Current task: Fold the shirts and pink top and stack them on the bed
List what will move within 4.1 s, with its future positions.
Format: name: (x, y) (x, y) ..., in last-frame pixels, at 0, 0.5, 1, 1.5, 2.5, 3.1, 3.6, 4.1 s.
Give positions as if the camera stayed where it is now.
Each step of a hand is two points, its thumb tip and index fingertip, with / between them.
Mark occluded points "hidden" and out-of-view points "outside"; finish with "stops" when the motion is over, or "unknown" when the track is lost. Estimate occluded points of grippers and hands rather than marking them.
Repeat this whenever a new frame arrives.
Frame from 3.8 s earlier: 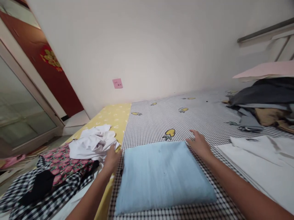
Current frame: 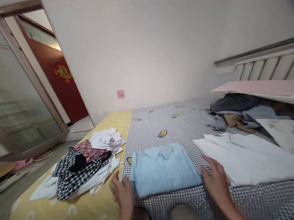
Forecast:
light blue collared shirt: (164, 169) (164, 169) (164, 169) (164, 169) (160, 166) (225, 139) (242, 153) (251, 151)
left hand: (124, 174)/(120, 170) (148, 170)/(146, 161) (142, 166)/(143, 162) (126, 176)/(130, 179) (142, 162)/(143, 160) (202, 140)/(195, 135) (221, 152)/(208, 149) (198, 147)/(190, 146)
right hand: (201, 165)/(200, 156) (173, 168)/(172, 158) (174, 168)/(173, 158) (173, 167)/(172, 158) (183, 158)/(180, 153) (254, 123)/(252, 118) (280, 140)/(282, 130) (234, 164)/(225, 153)

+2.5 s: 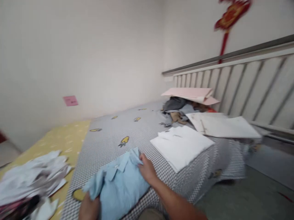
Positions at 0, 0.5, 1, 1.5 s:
light blue collared shirt: (119, 186) (171, 138) (183, 145) (187, 142)
left hand: (98, 190)/(101, 186) (157, 142)/(152, 139) (172, 148)/(165, 147) (156, 149)/(151, 149)
right hand: (143, 165)/(141, 161) (186, 120)/(184, 117) (200, 129)/(200, 122) (179, 156)/(174, 148)

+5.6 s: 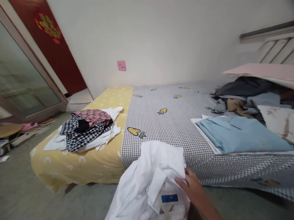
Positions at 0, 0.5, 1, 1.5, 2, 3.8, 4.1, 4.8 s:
white long-sleeved shirt: (152, 183) (152, 184) (154, 170) (165, 170) (165, 170) (155, 174) (153, 171) (155, 151)
right hand: (175, 178)/(175, 174) (191, 141)/(177, 135) (169, 189)/(170, 171) (211, 164)/(205, 160) (194, 175)/(192, 170) (182, 178)/(184, 176) (187, 175)/(194, 173) (173, 147)/(175, 142)

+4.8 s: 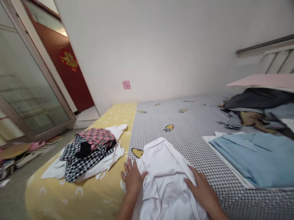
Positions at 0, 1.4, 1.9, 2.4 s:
white long-sleeved shirt: (165, 180) outside outside (161, 163)
left hand: (142, 171)/(134, 161) outside unknown

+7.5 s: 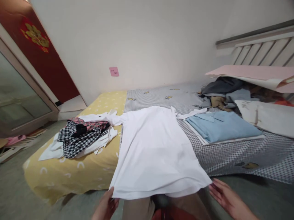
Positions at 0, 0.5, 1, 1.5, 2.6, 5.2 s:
white long-sleeved shirt: (156, 150) (157, 148) (150, 129) (150, 129) (150, 129) (155, 150)
left hand: (117, 186)/(117, 185) (150, 189)/(152, 171) unknown
right hand: (207, 178)/(210, 176) (176, 178)/(173, 178) (179, 144)/(175, 144) (167, 125)/(167, 122) (159, 125)/(159, 121) (208, 171)/(199, 163)

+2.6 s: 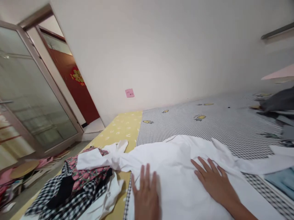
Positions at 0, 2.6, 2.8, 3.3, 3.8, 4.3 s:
white long-sleeved shirt: (179, 177) outside outside outside outside outside

